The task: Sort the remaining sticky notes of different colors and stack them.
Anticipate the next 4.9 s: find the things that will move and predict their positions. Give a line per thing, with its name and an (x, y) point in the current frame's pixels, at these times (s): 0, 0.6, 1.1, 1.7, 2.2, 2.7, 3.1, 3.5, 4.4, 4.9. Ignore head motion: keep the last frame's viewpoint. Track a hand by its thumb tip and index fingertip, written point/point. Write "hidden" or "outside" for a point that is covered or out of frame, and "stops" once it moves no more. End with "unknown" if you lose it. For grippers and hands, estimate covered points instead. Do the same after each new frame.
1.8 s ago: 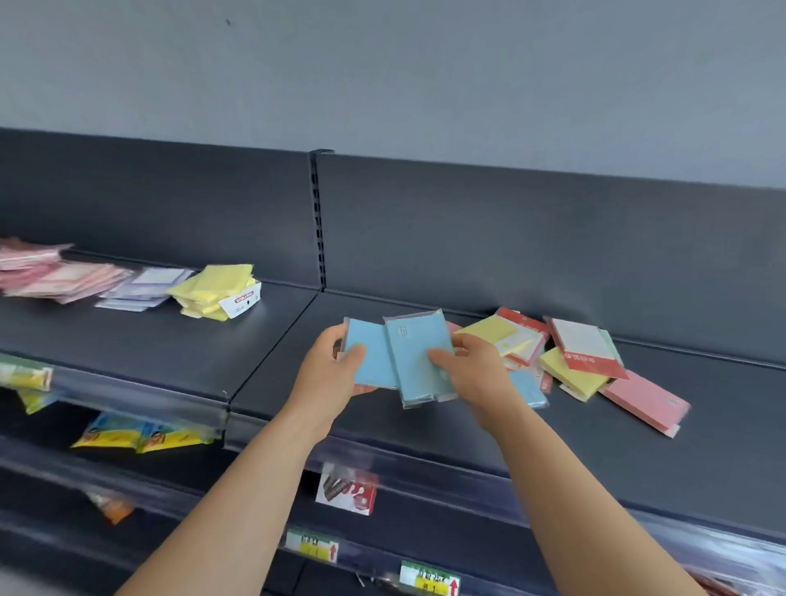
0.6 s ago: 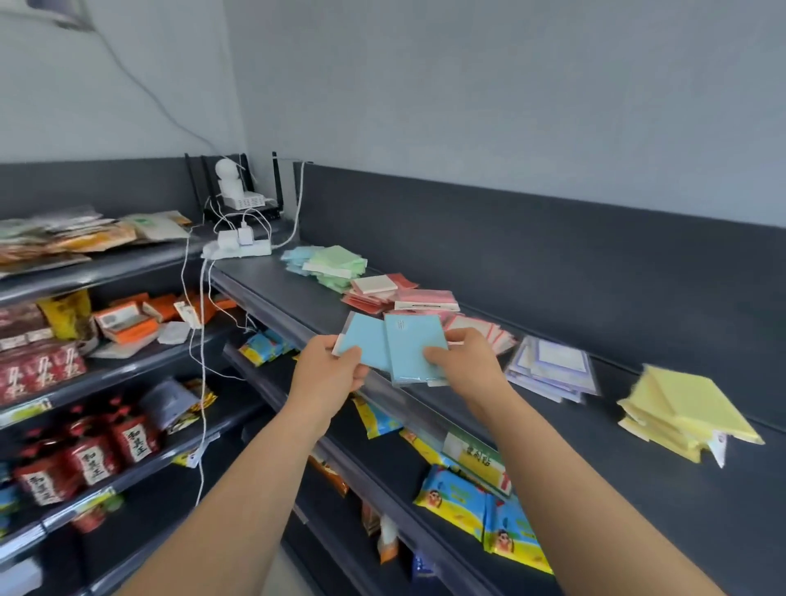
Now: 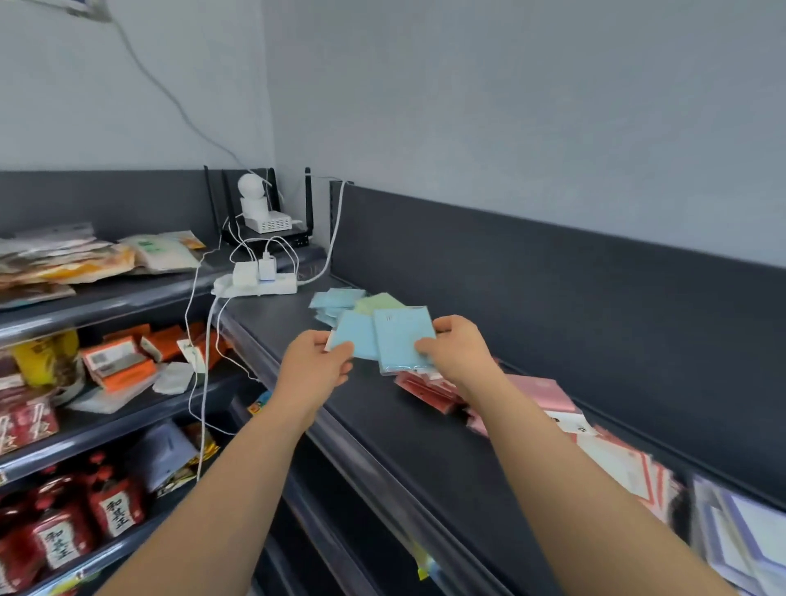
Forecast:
blue sticky note pad: (355, 334) (299, 269) (306, 277) (303, 276) (303, 276) hidden hidden hidden hidden hidden
blue sticky note pad: (404, 338) (348, 284) (343, 287) stops
left hand: (347, 340)/(351, 338) (308, 281)/(309, 280) (313, 289)/(316, 288) (319, 274)/(323, 265) (399, 307)/(413, 296) (582, 459)/(593, 462) outside unknown
right hand: (425, 343)/(425, 331) (358, 282)/(367, 271) (353, 283)/(355, 281) (358, 276)/(373, 268) (434, 323)/(452, 320) (682, 531)/(710, 518) outside unknown

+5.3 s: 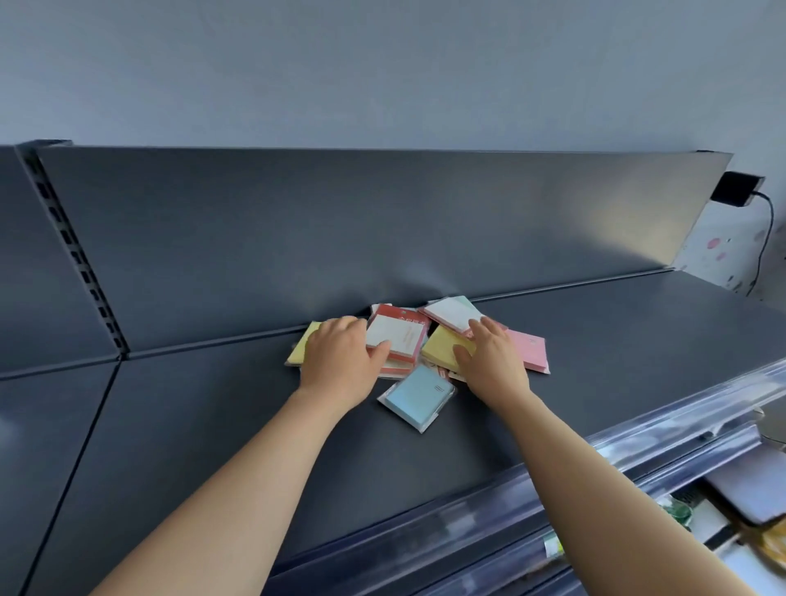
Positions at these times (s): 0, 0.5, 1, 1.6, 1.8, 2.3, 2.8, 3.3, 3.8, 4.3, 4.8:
red and white sticky note pack: (397, 333) (390, 329) (366, 339) (356, 351) (348, 362) (334, 363) (81, 414) outside hidden hidden hidden
red and white sticky note pack: (459, 315) (456, 318) (440, 322) (406, 319) (386, 347) (349, 327) (97, 352) outside outside outside outside
left hand: (386, 335)/(365, 330) (402, 348)/(363, 331) (348, 347)/(350, 336) (333, 355)/(337, 349) (340, 335)/(344, 345) (315, 347)/(311, 338) (30, 421)/(36, 383) outside outside unknown
right hand: (461, 347)/(468, 335) (480, 341)/(473, 345) (468, 333)/(470, 351) (448, 335)/(448, 350) (427, 377)/(418, 379) (377, 346)/(387, 324) (134, 370)/(159, 336) outside outside outside outside

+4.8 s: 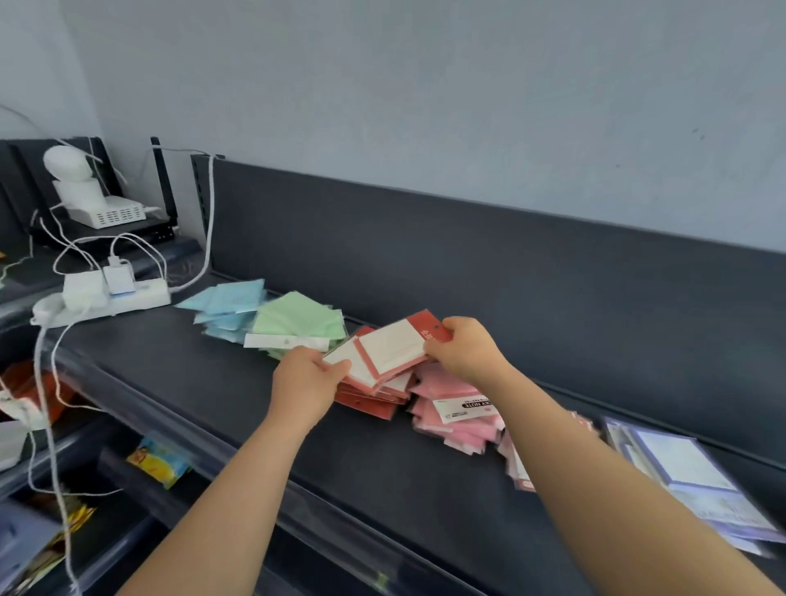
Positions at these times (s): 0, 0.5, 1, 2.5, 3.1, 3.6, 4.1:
red and white sticky note pack: (351, 366) (365, 378) (365, 378) hidden hidden hidden hidden
red and white sticky note pack: (400, 344) (383, 346) stops
left hand: (344, 360)/(336, 374) (333, 346)/(320, 343) (539, 394)/(531, 371) outside outside outside outside
right hand: (432, 346)/(436, 350) (434, 346)/(446, 331) (614, 424)/(624, 413) unknown

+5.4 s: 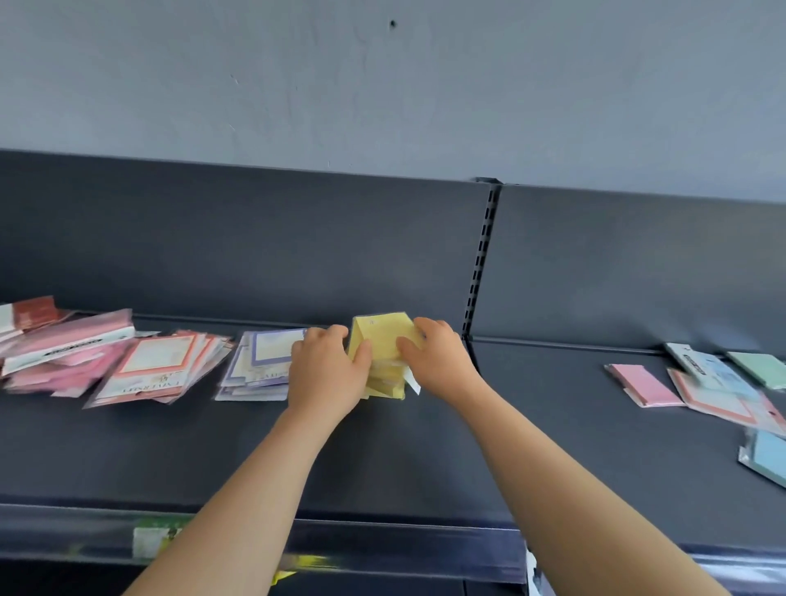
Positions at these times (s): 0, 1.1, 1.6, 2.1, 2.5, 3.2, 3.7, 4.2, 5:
pink sticky note pad: (643, 385) (643, 385) (645, 383) (641, 395) (649, 395) (666, 379) (508, 383) (186, 427) (29, 325)
pink sticky note pad: outside outside outside outside outside (734, 378) (579, 389) (239, 416) (62, 317)
left hand: (365, 339)/(345, 330) (673, 401)/(656, 376) (680, 397)/(668, 407) (690, 412)/(639, 363) (708, 437)/(655, 382) (761, 409)/(687, 357) (540, 406)/(532, 362) (177, 457)/(174, 399) (13, 322)/(1, 301)
right hand: (404, 340)/(418, 352) (772, 437)/(768, 450) outside outside outside (774, 374)/(750, 340) (571, 389)/(558, 354) (231, 432)/(281, 362) (63, 315)/(111, 300)

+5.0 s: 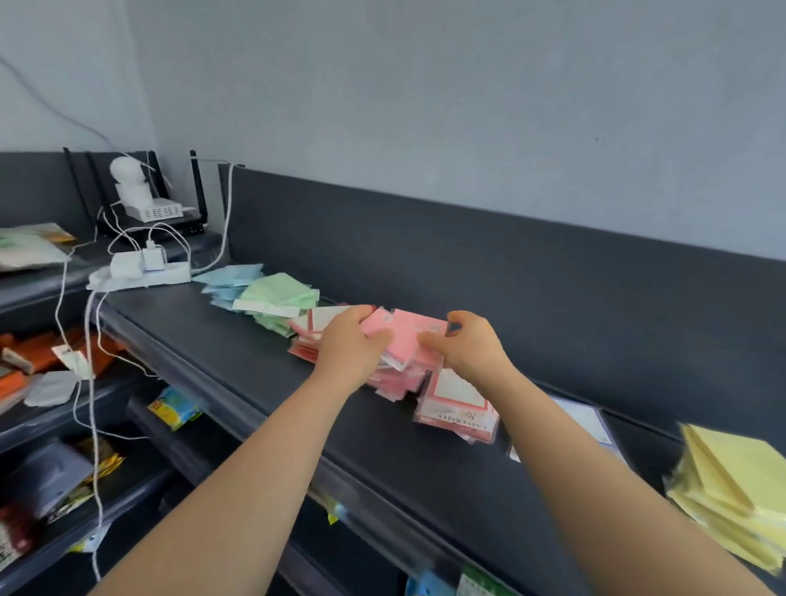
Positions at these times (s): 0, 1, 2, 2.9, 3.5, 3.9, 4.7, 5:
left hand: (389, 332)/(380, 311) (380, 324)/(377, 308) outside outside outside outside outside outside
right hand: (421, 336)/(443, 329) (432, 330)/(448, 318) outside outside outside outside outside outside

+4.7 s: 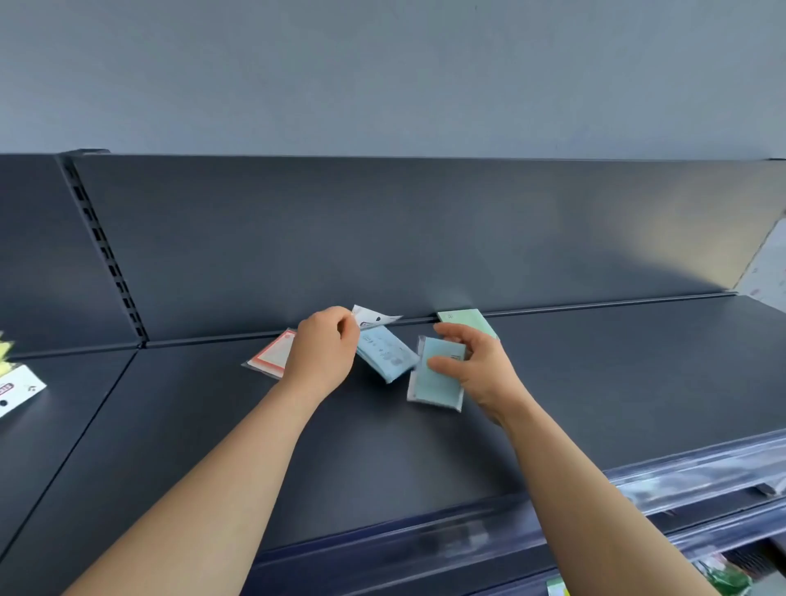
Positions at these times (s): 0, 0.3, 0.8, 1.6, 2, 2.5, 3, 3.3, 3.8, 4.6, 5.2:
blue sticky note pad: (438, 372) (397, 360) (294, 360) outside outside outside outside outside outside outside outside
blue sticky note pack with white header: (383, 345) (354, 367) (232, 392) outside outside outside hidden hidden hidden hidden hidden
left hand: (343, 319)/(344, 339) (332, 331)/(340, 340) (196, 383)/(219, 367) outside outside outside unknown
right hand: (429, 363)/(433, 330) (397, 347)/(399, 337) (312, 343)/(302, 348) outside outside outside outside outside outside outside outside

